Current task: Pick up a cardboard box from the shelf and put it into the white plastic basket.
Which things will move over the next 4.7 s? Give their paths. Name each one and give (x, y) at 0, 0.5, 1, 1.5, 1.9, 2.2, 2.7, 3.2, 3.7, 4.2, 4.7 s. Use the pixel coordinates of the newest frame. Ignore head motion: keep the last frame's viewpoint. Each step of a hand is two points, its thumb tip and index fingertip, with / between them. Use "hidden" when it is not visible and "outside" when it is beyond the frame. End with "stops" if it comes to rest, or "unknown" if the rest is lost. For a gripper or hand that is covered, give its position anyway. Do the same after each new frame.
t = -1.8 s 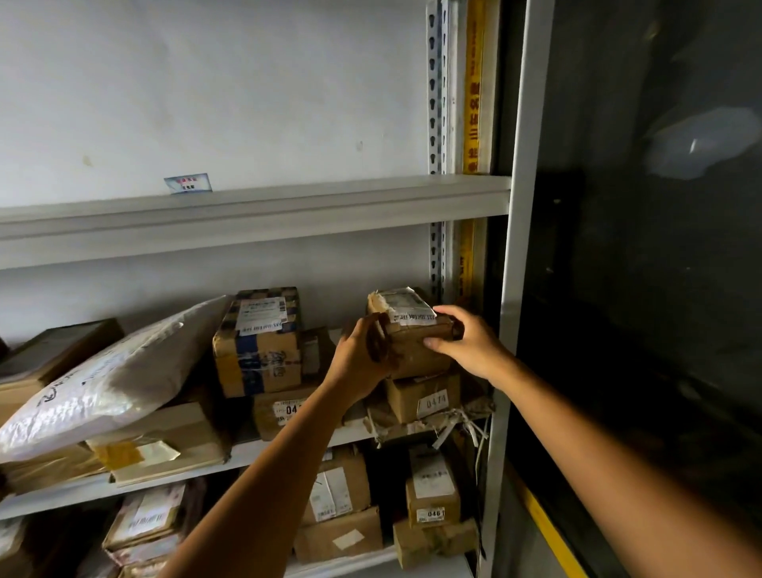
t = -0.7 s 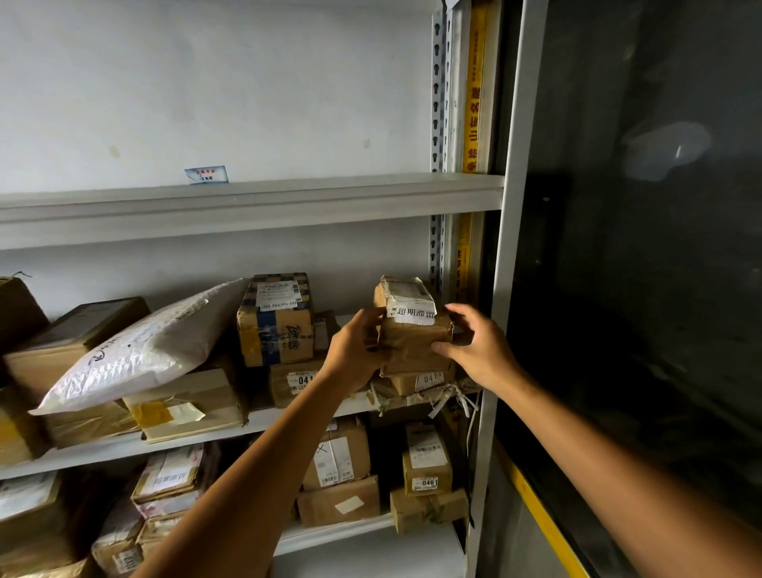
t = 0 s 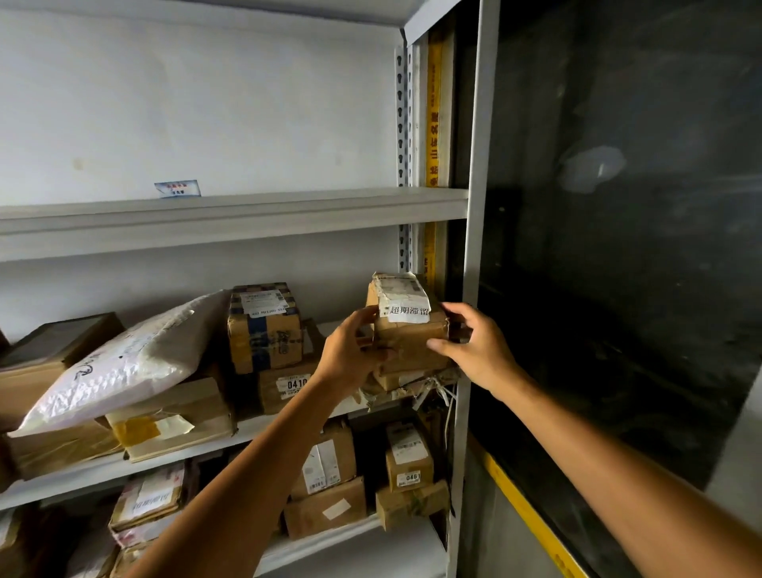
small cardboard box with white label: (406, 322) (446, 336) (540, 409) (626, 566) outside outside hidden hidden hidden hidden hidden
left hand: (391, 355)/(377, 306) (425, 371)/(424, 320) (499, 450)/(504, 378) outside/(566, 499) outside outside unknown
right hand: (428, 344)/(441, 304) (465, 369)/(488, 327) (563, 464)/(618, 407) outside outside outside unknown

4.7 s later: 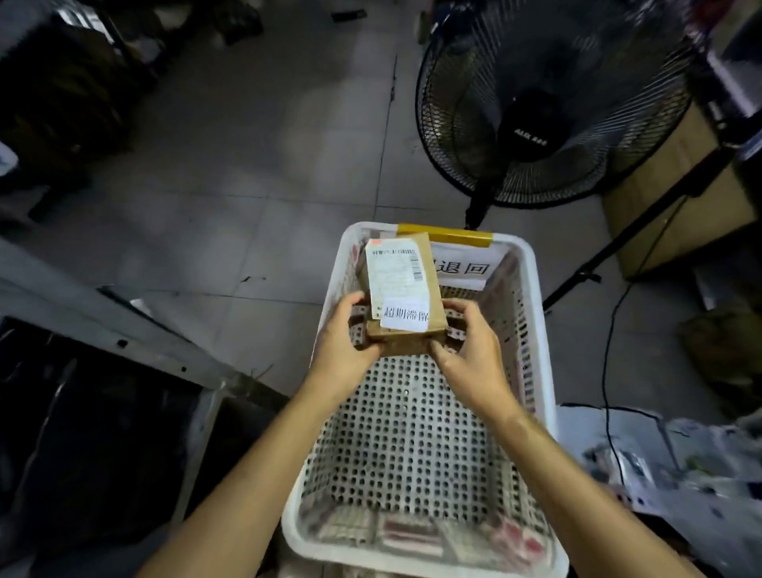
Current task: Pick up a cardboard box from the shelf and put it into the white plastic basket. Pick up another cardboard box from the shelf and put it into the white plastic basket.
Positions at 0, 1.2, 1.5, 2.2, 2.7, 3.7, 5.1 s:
small cardboard box with white label: (404, 292) (402, 305) (397, 310) (399, 326) stops
left hand: (388, 344)/(368, 293) (392, 337)/(384, 307) (383, 340)/(380, 310) (391, 312)/(389, 296) (373, 166)/(362, 149) (177, 273)/(133, 185) unknown
right hand: (423, 338)/(436, 302) (414, 330)/(420, 314) (411, 334)/(415, 319) (432, 309)/(440, 300) (457, 180)/(474, 161) (445, 270)/(459, 185) unknown

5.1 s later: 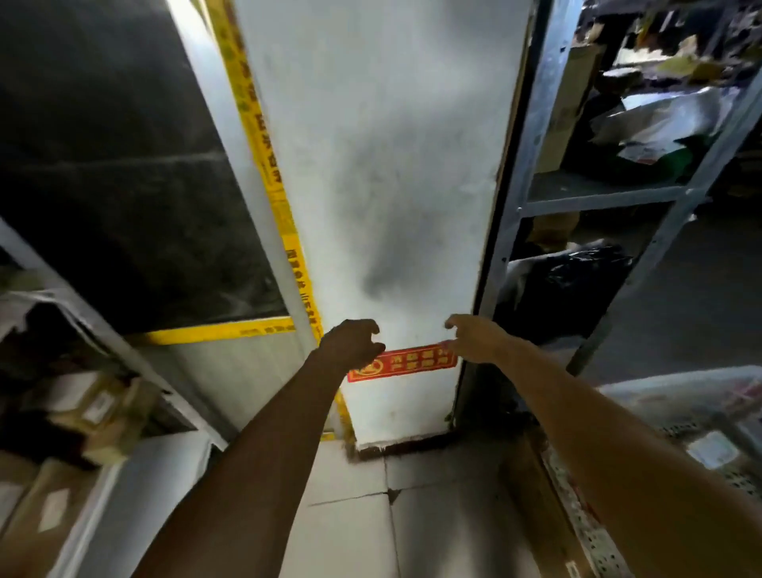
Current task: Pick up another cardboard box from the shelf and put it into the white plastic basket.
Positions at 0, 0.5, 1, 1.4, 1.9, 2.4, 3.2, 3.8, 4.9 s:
cardboard box with 0474 sticker: hidden outside outside outside outside outside outside outside (162, 317)
left hand: (384, 346)/(376, 331) (166, 435)/(152, 421) (1, 534)/outside outside outside outside outside outside (171, 368)/(123, 340)
right hand: (439, 346)/(446, 329) (255, 385)/(255, 360) (99, 437)/(101, 421) (28, 352)/(28, 332) outside outside outside outside (212, 338)/(204, 304)

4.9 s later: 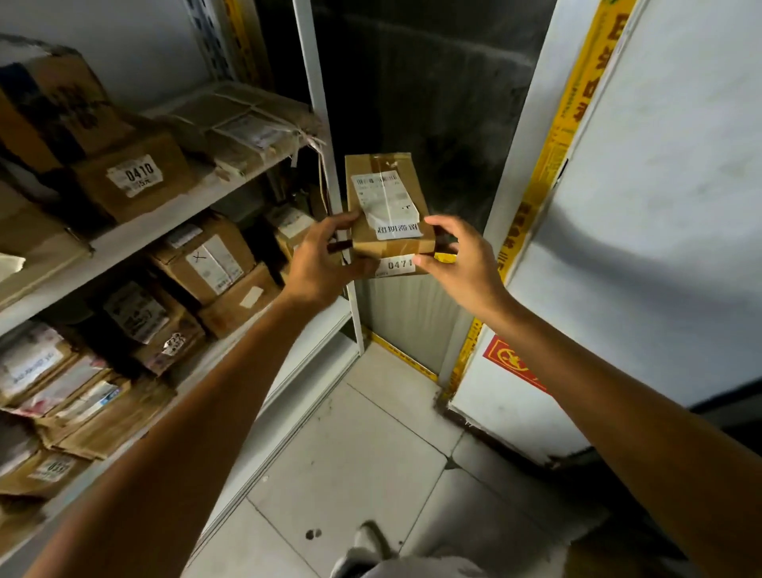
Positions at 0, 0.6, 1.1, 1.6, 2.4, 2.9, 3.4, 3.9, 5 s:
cardboard box with 0474 sticker: (388, 212) (429, 237) (492, 319) (675, 482) outside outside outside outside outside
left hand: (373, 264)/(354, 217) (400, 287)/(394, 238) (430, 360)/(447, 304) (573, 489)/(618, 440) outside outside outside outside outside
right hand: (417, 259)/(429, 223) (441, 292)/(461, 260) (470, 387)/(505, 364) (612, 559)/(688, 570) outside outside outside outside outside

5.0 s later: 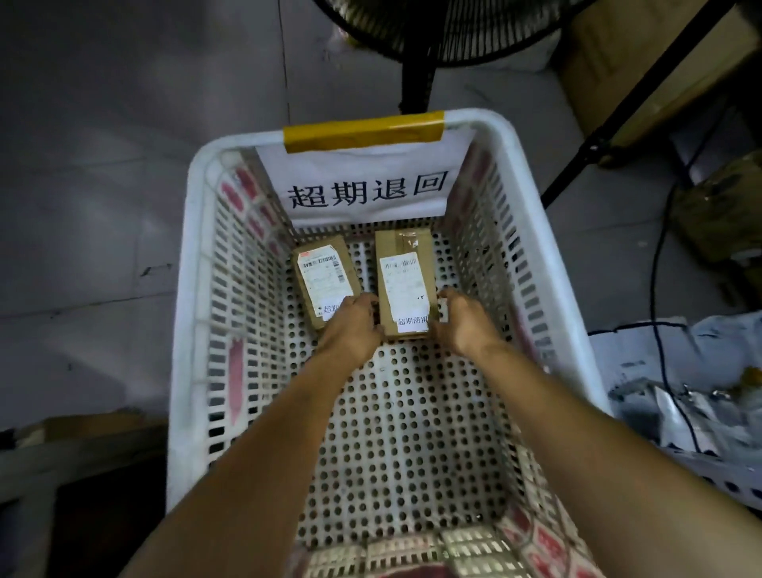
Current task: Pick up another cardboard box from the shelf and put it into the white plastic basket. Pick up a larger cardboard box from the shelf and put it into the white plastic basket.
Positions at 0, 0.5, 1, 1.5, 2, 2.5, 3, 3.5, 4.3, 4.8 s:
left hand: (379, 323)/(375, 296) (304, 211)/(293, 177) unknown
right hand: (430, 323)/(439, 298) (462, 233)/(476, 210) unknown

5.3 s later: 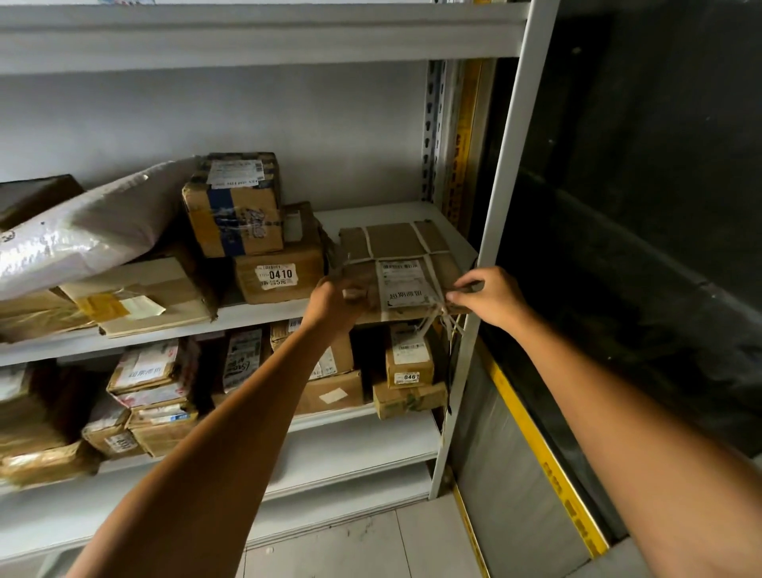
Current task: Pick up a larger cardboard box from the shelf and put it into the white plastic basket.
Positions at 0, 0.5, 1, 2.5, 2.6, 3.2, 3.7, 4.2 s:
larger flat cardboard box tied with string: (399, 271) (400, 274) (401, 277) (403, 345) (408, 357) (443, 462) (481, 534) outside
left hand: (369, 303)/(366, 286) (362, 313)/(360, 286) (366, 320)/(355, 284) (325, 403)/(340, 352) (324, 416)/(343, 363) (341, 523)/(367, 461) (360, 554)/(395, 505) outside
right hand: (448, 297)/(456, 287) (447, 307)/(455, 285) (445, 315)/(458, 285) (429, 431)/(459, 379) (428, 449)/(464, 395) outside/(512, 550) outside outside

